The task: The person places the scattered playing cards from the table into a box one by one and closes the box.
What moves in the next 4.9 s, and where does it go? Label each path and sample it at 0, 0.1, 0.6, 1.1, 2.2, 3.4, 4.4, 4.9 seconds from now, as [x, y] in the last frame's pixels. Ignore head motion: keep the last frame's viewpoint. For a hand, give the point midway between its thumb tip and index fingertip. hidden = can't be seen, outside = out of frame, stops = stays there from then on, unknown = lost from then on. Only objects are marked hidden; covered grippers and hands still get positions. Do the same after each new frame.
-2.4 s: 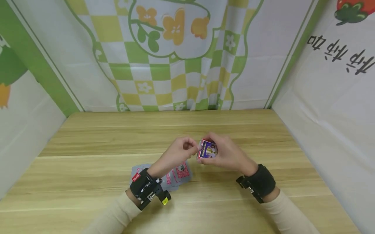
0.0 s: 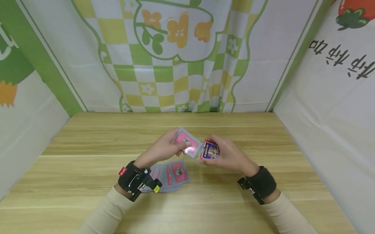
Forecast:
purple playing card box: [210, 151] [210, 151] [210, 151] [210, 151] [209, 152] [208, 152] [207, 154] [205, 157]
red-backed playing card: [187, 142] [187, 142] [189, 142] [192, 144] [200, 149] hidden hidden hidden
red-backed playing card: [179, 172] [179, 172] [179, 172] [179, 172] [179, 172] [179, 171] [179, 154] [182, 150]
left hand: [184, 141] [184, 141] [185, 142] [188, 142] [194, 149] [174, 171] [176, 154] [180, 151]
right hand: [197, 153] [197, 152] [197, 152] [197, 152] [196, 153] [195, 154] [194, 155] [192, 158]

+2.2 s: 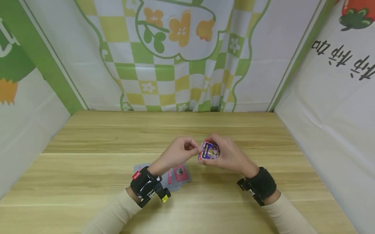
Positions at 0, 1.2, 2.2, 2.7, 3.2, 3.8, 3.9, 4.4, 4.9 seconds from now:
purple playing card box: [210, 151] [209, 152] [208, 154] [206, 157] [206, 156] [206, 156] [206, 156] [205, 155] [203, 159]
red-backed playing card: [180, 172] [180, 170] [180, 154] [183, 150] [184, 149] [185, 150] [185, 150] [193, 154] [194, 157]
left hand: [195, 149] [174, 170] [177, 154] [181, 150] [181, 148] [183, 149] [183, 149] [183, 150] [188, 158]
right hand: [197, 152] [196, 153] [195, 155] [193, 157] [193, 157] [193, 157] [193, 157] [193, 157] [189, 160]

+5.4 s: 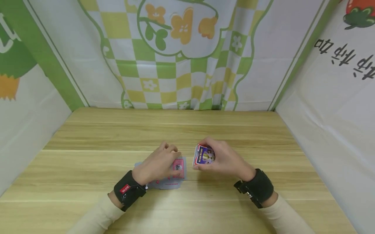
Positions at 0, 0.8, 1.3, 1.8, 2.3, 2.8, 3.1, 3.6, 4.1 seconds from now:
red-backed playing card: [179, 168] [177, 167] [178, 146] [184, 151] [191, 155] [193, 157] hidden hidden hidden
red-backed playing card: hidden hidden [173, 172] [173, 172] [173, 172] [173, 172] [173, 172] [173, 169] [173, 162]
left hand: [177, 165] [174, 166] [175, 143] [180, 143] [185, 151] [187, 156] [177, 158] [171, 166] [171, 161]

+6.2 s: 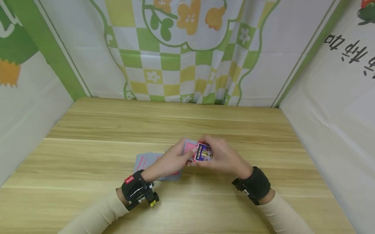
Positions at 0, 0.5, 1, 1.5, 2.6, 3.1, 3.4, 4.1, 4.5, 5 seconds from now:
red-backed playing card: [175, 163] [175, 163] [175, 163] [175, 163] [173, 158] [177, 141] [182, 145] [189, 148] [194, 148] [194, 152]
left hand: [189, 147] [187, 146] [189, 149] [173, 149] [171, 157] [174, 140] [178, 141] [187, 144] [182, 141] [189, 151]

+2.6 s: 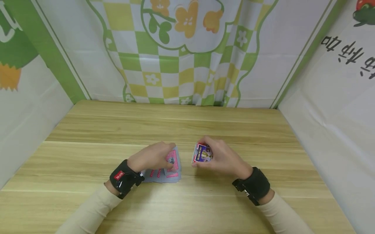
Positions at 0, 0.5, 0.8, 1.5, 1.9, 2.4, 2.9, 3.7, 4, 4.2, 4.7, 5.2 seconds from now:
red-backed playing card: [172, 160] [176, 143] [181, 146] [188, 149] [192, 149] [193, 153] hidden hidden hidden hidden hidden hidden
red-backed playing card: hidden [172, 168] [172, 168] [172, 168] [172, 168] [172, 168] [172, 168] [173, 167] [173, 166] [176, 161] [182, 145] [186, 146]
left hand: [170, 158] [172, 141] [177, 142] [186, 146] [180, 143] [188, 153] [178, 152] [171, 163] [171, 162] [174, 154] [176, 141] [182, 141]

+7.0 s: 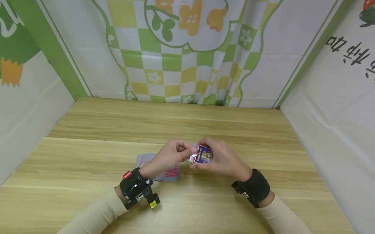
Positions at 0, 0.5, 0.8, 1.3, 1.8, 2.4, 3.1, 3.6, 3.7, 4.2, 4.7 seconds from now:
purple playing card box: [203, 155] [205, 153] [205, 152] [207, 150] [207, 151] [207, 152] [209, 149] [210, 148] [208, 149] [206, 151] [204, 153]
red-backed playing card: [194, 153] [192, 150] [191, 149] [192, 145] [190, 145] [189, 145] [187, 140] [189, 143] [189, 144] [195, 148] [195, 151]
left hand: [189, 151] [183, 147] [180, 145] [180, 141] [180, 140] [178, 139] [176, 134] [178, 136] [180, 139] [185, 145] [186, 150]
right hand: [190, 156] [191, 154] [193, 154] [194, 151] [194, 151] [194, 153] [196, 149] [197, 149] [196, 150] [194, 151] [191, 153]

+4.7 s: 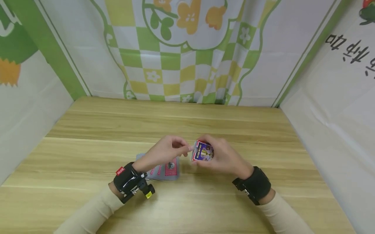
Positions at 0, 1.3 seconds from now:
red-backed playing card: [171, 166] [175, 154]
left hand: [186, 150] [173, 151]

